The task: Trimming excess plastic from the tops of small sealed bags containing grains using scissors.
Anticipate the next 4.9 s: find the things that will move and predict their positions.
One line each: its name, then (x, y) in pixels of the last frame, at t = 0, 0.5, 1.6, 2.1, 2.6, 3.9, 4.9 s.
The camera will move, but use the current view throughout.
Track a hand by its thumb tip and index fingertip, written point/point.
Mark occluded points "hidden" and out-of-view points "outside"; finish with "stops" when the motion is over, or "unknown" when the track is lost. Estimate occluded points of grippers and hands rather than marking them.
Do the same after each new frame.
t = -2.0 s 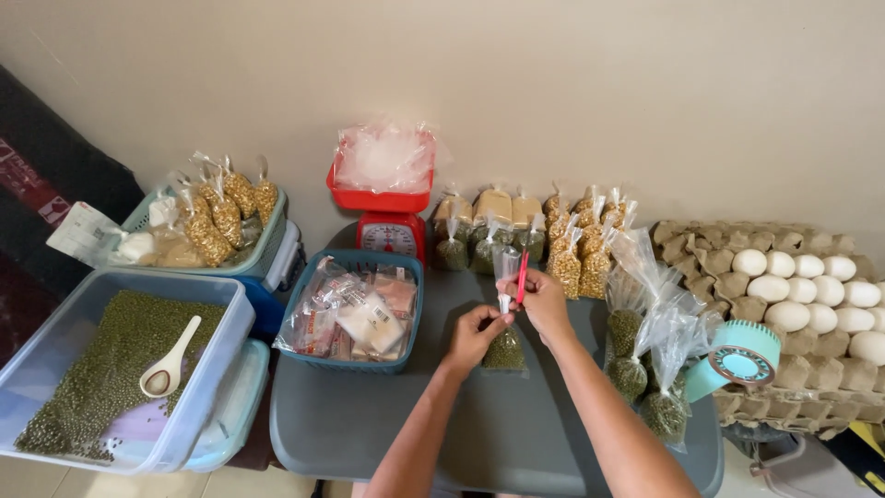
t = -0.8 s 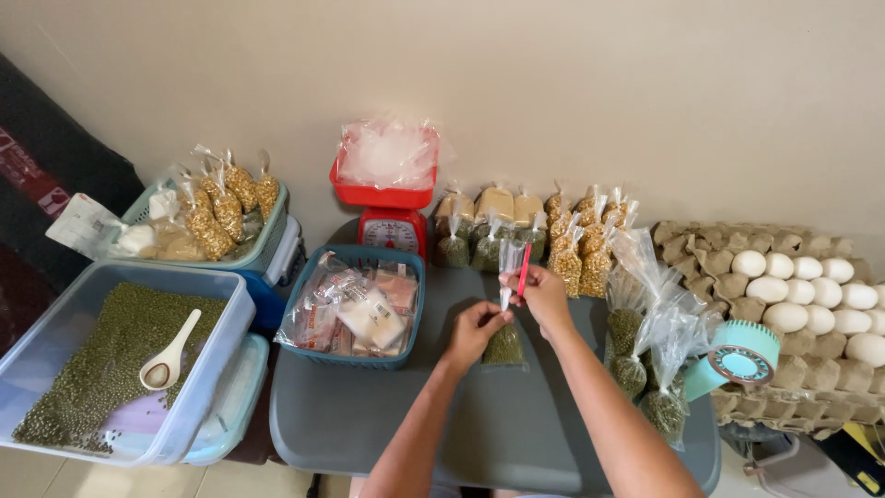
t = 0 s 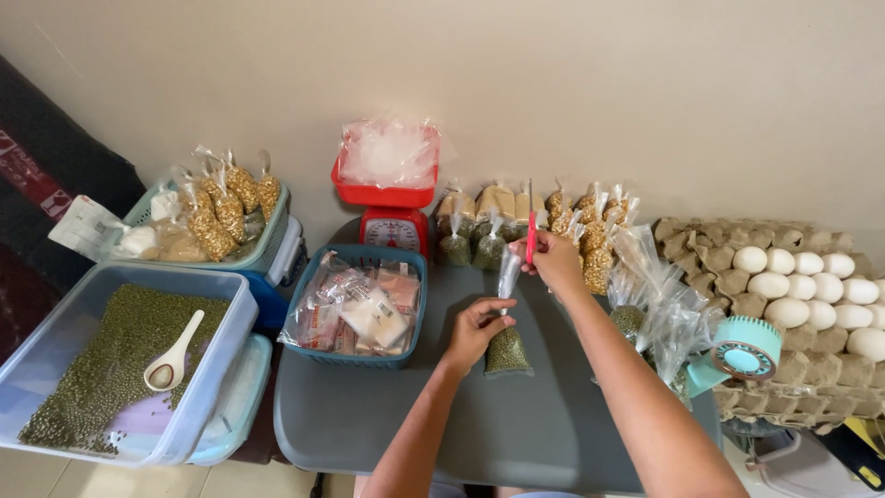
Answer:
red-handled scissors: (531, 232) (548, 284) (538, 299) (538, 298) (537, 302) (521, 286) (523, 286)
left hand: (512, 319)/(513, 301) (493, 312)/(501, 286) (509, 321)/(517, 283) (509, 321)/(516, 282) (511, 321)/(518, 282) (365, 128)/(368, 109) (395, 142)/(384, 138)
right hand: (509, 247)/(516, 245) (551, 300)/(564, 305) (545, 316)/(552, 314) (544, 314)/(550, 314) (542, 317)/(545, 317) (515, 302)/(520, 303) (512, 297)/(519, 307)

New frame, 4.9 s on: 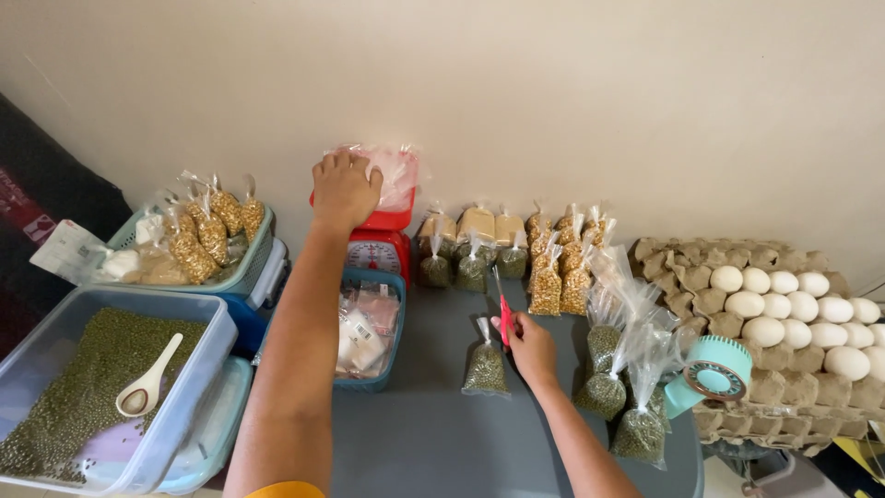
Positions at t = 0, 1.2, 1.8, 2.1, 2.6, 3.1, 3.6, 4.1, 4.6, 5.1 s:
red-handled scissors: (505, 310) (516, 306) (517, 309) (518, 309) (511, 313) (534, 320) (531, 318) (531, 317) (537, 317) (542, 320)
small bag of green mung beans: (485, 368) (489, 372) (479, 343) (479, 336) (475, 336) (485, 346) (493, 342) (488, 338) (490, 325) (492, 266)
left hand: (376, 170)/(366, 165) (503, 356)/(469, 334) (498, 359)/(477, 330) (497, 350)/(477, 321) (480, 331)/(470, 317) (493, 335)/(476, 324) (512, 361)/(494, 324) (492, 333)/(464, 322) (502, 338)/(481, 312) (520, 284)/(512, 260)
right hand: (493, 322)/(501, 331) (504, 314)/(509, 329) (505, 315)/(510, 330) (506, 316)/(510, 330) (499, 321)/(505, 328) (519, 323)/(515, 334) (518, 323)/(511, 330) (516, 319)/(513, 334) (523, 318)/(516, 325) (528, 319)/(519, 325)

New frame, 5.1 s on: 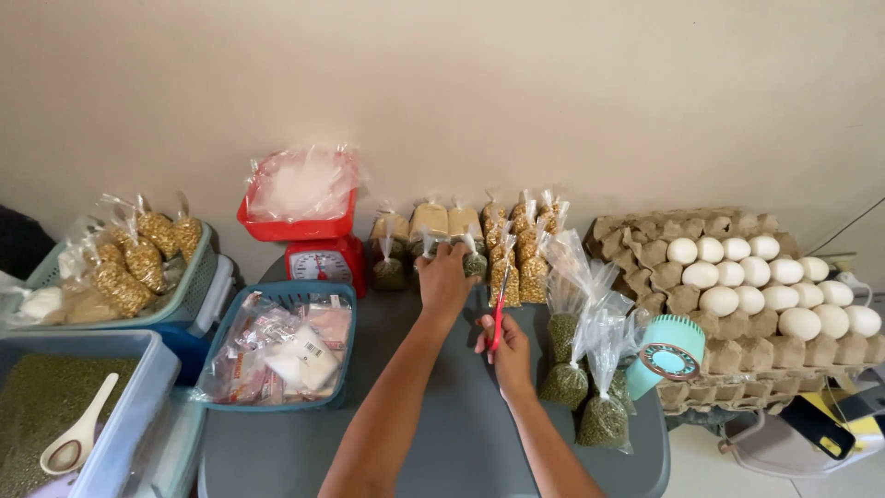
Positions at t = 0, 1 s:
left hand: (476, 278)/(466, 254) (484, 252)/(472, 242)

